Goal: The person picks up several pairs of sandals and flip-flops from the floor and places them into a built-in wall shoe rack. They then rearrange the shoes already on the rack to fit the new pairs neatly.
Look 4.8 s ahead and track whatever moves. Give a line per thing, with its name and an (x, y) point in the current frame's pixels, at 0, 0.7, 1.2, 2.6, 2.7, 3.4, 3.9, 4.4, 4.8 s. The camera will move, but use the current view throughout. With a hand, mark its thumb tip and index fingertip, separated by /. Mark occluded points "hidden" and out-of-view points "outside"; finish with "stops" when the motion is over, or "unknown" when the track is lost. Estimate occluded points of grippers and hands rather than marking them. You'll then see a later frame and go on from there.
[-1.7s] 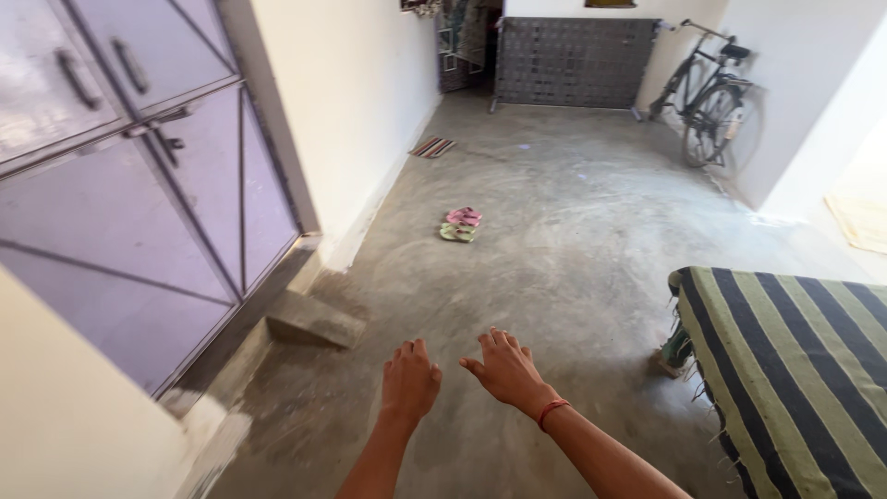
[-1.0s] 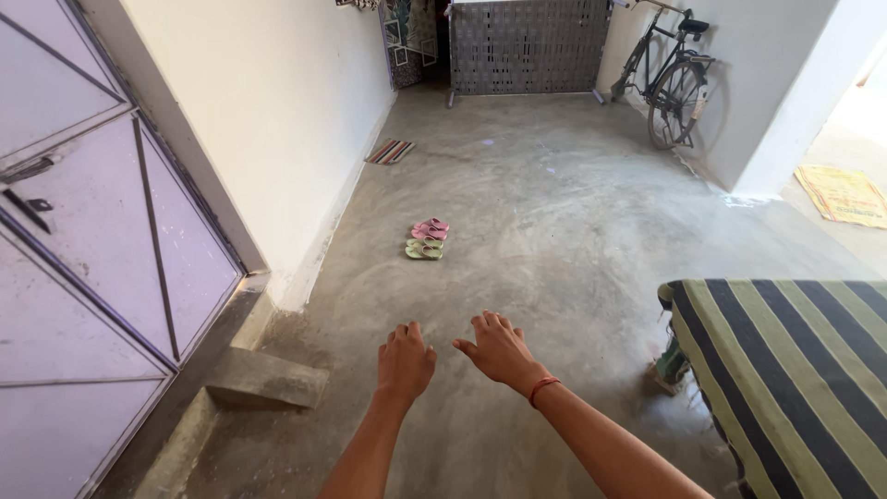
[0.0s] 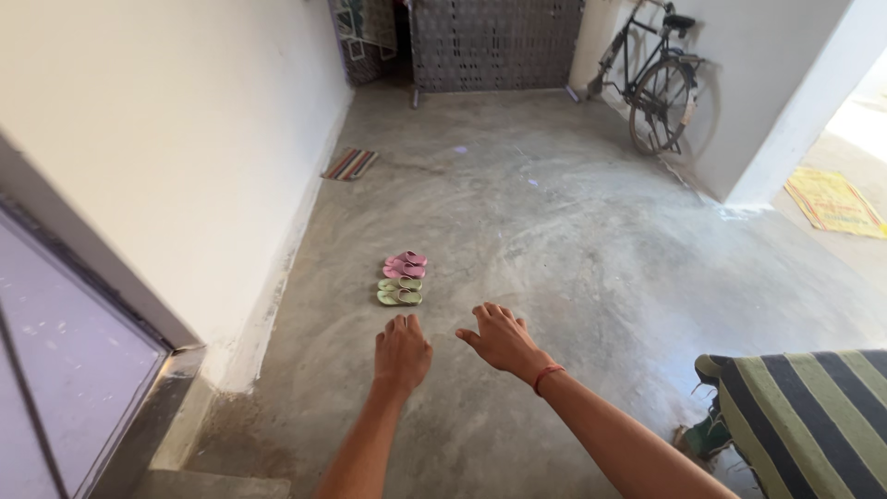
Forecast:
green flip-flop, left foot: (399, 298) (399, 298) (399, 298) (399, 298) (399, 298) (399, 298) (399, 298) (404, 273) (398, 257)
green flip-flop, right foot: (401, 284) (401, 284) (401, 284) (401, 284) (401, 284) (401, 284) (401, 284) (403, 254) (401, 234)
left hand: (425, 344)/(414, 328) (441, 249)/(429, 234) (434, 223)/(423, 214) (418, 207)/(407, 210) (415, 212)/(404, 214) (407, 267)/(396, 270) (413, 276)/(400, 284) (413, 284)/(407, 288) (405, 272)/(401, 274)
right hand: (460, 333)/(478, 314) (465, 241)/(474, 229) (454, 204)/(462, 196) (452, 183)/(442, 183) (448, 183)/(437, 182) (432, 235)/(426, 235) (419, 248)/(403, 247) (413, 257)/(411, 255) (414, 241)/(408, 240)

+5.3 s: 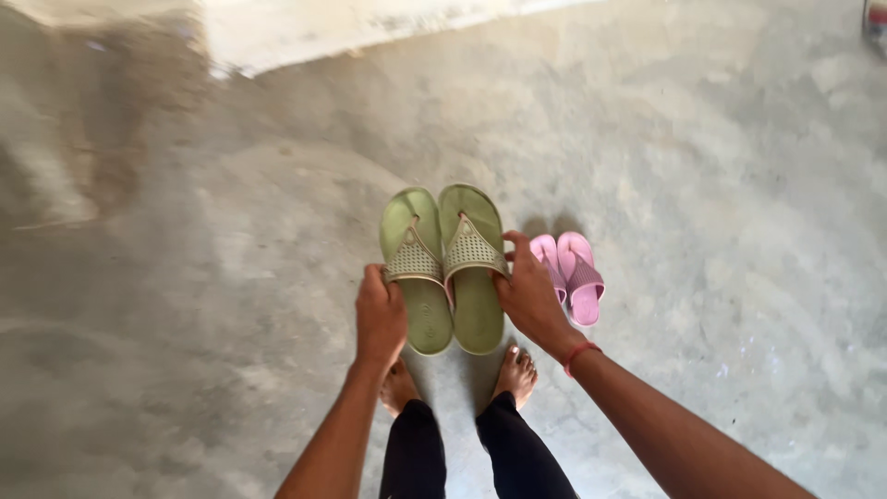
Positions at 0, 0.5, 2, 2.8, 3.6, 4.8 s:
green flip-flop, left foot: (417, 270) (393, 257) outside outside outside outside
green flip-flop, right foot: (474, 268) (447, 198) (96, 109) outside outside outside
left hand: (390, 278)/(390, 273) (360, 279)/(364, 272) outside outside outside outside
right hand: (495, 271)/(506, 238) (492, 233)/(503, 188) outside outside outside unknown

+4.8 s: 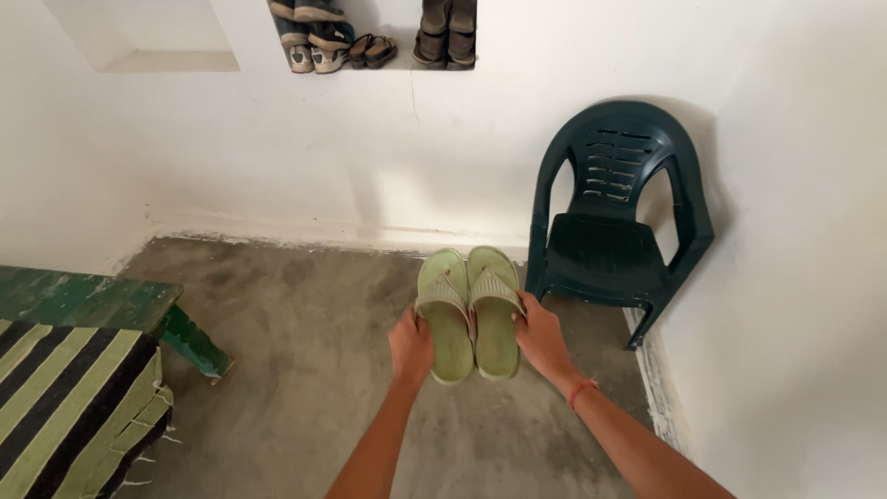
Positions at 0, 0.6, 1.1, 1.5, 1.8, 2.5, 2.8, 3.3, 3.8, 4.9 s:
green flip-flop, left foot: (445, 315) (409, 236) (405, 195) (389, 149) (372, 105) (356, 62) (359, 68) (363, 68) (363, 59) (359, 56)
green flip-flop, right foot: (493, 312) (436, 205) (428, 157) (406, 107) (385, 64) (365, 23) (365, 27) (369, 31) (372, 40) (366, 32)
left hand: (421, 318)/(422, 313) (387, 214)/(390, 209) (388, 166)/(386, 161) (370, 118)/(370, 116) (352, 72)/(350, 71) (337, 29)/(338, 29) (340, 33)/(340, 36) (343, 37)/(335, 20) (348, 34)/(332, 15) (350, 34)/(341, 24)
right hand: (517, 312)/(516, 294) (453, 209)/(453, 198) (442, 160)/(442, 150) (419, 110)/(418, 102) (396, 67)/(398, 60) (373, 24)/(375, 23) (373, 30)/(378, 30) (375, 33)/(385, 28) (373, 45)/(398, 38) (364, 38)/(381, 35)

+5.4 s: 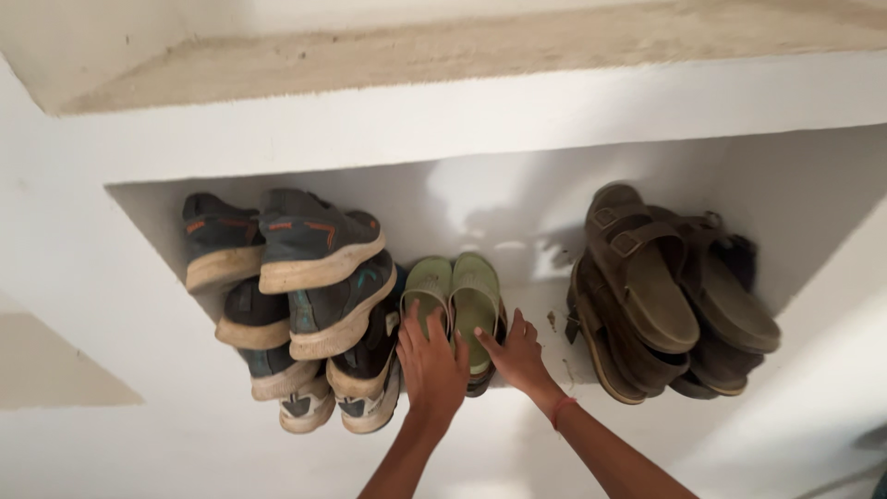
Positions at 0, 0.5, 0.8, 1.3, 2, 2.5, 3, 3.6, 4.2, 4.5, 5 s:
left hand: (459, 335)/(437, 309) (499, 378)/(489, 355) (572, 423)/(573, 401) outside unknown
right hand: (476, 334)/(521, 314) (525, 368)/(557, 356) (601, 412)/(625, 407) outside unknown

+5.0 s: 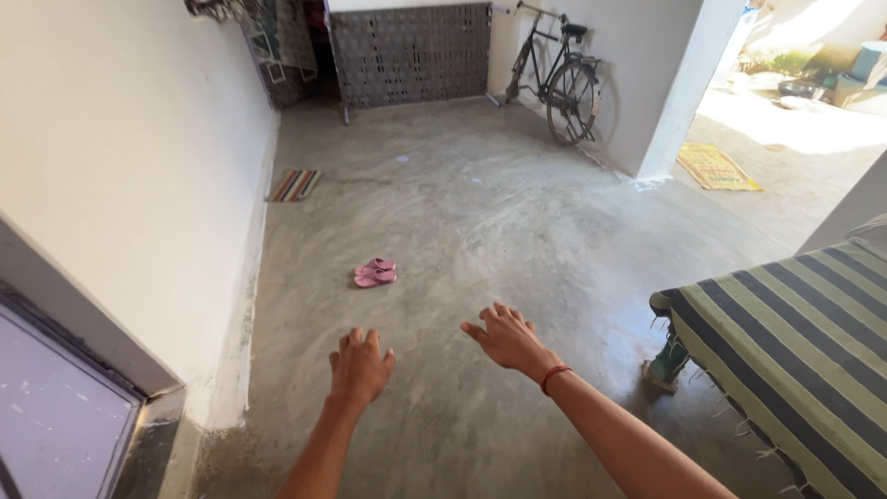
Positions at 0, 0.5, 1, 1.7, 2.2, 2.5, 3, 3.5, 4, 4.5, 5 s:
pink flip-flop, left foot: (374, 279) (374, 279) (374, 279) (374, 279) (374, 279) (374, 279) (374, 279) (374, 279) (374, 279) (358, 248) (354, 232)
pink flip-flop, right foot: (376, 268) (376, 268) (376, 268) (376, 268) (376, 268) (376, 268) (376, 268) (376, 268) (376, 268) (360, 240) (365, 226)
left hand: (390, 354)/(376, 339) (411, 306)/(399, 297) (400, 241)/(388, 236) (389, 193)/(379, 189) (385, 149)/(377, 146) (375, 141)/(365, 139) (368, 159)/(358, 162) (368, 220)/(359, 224) (376, 255)/(371, 262) (372, 244)/(363, 254) (366, 236)/(361, 246)
right hand: (466, 326)/(483, 319) (466, 269)/(481, 273) (452, 210)/(469, 226) (419, 174)/(430, 180) (408, 132)/(417, 136) (398, 122)/(404, 124) (388, 142)/(391, 142) (381, 197)/(383, 198) (379, 231)/(383, 231) (373, 236)/(375, 234) (374, 221)/(378, 226)

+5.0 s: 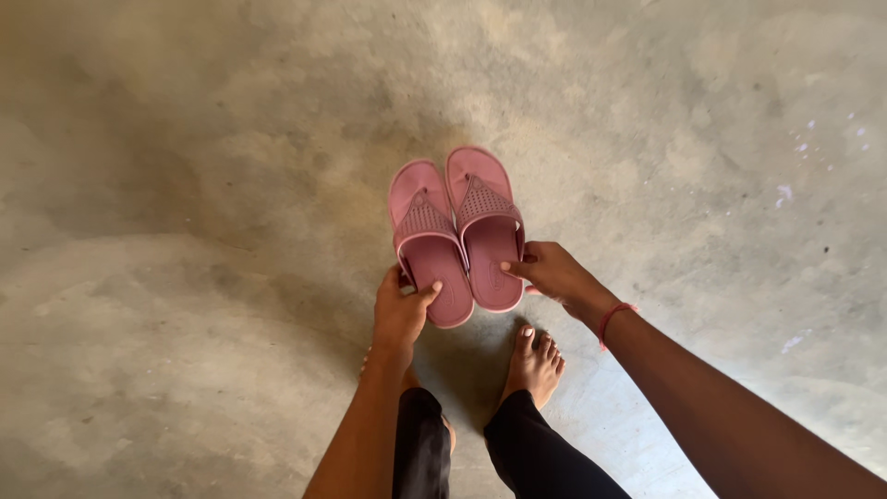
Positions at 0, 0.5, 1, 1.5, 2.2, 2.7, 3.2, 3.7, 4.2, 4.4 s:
pink flip-flop, left foot: (428, 243) (453, 205) (453, 139) (429, 108) (287, 239) (268, 441) outside outside outside outside
pink flip-flop, right foot: (485, 227) (521, 191) (535, 104) (523, 38) (340, 118) (269, 340) (211, 482) outside outside outside
left hand: (441, 279)/(418, 262) (475, 274)/(445, 241) (561, 210)/(477, 171) (698, 151)/(506, 114) outside outside outside outside outside outside
right hand: (502, 262)/(503, 262) (556, 249)/(551, 240) (658, 158)/(631, 145) (819, 48)/(738, 39) outside/(660, 254) outside outside outside outside outside

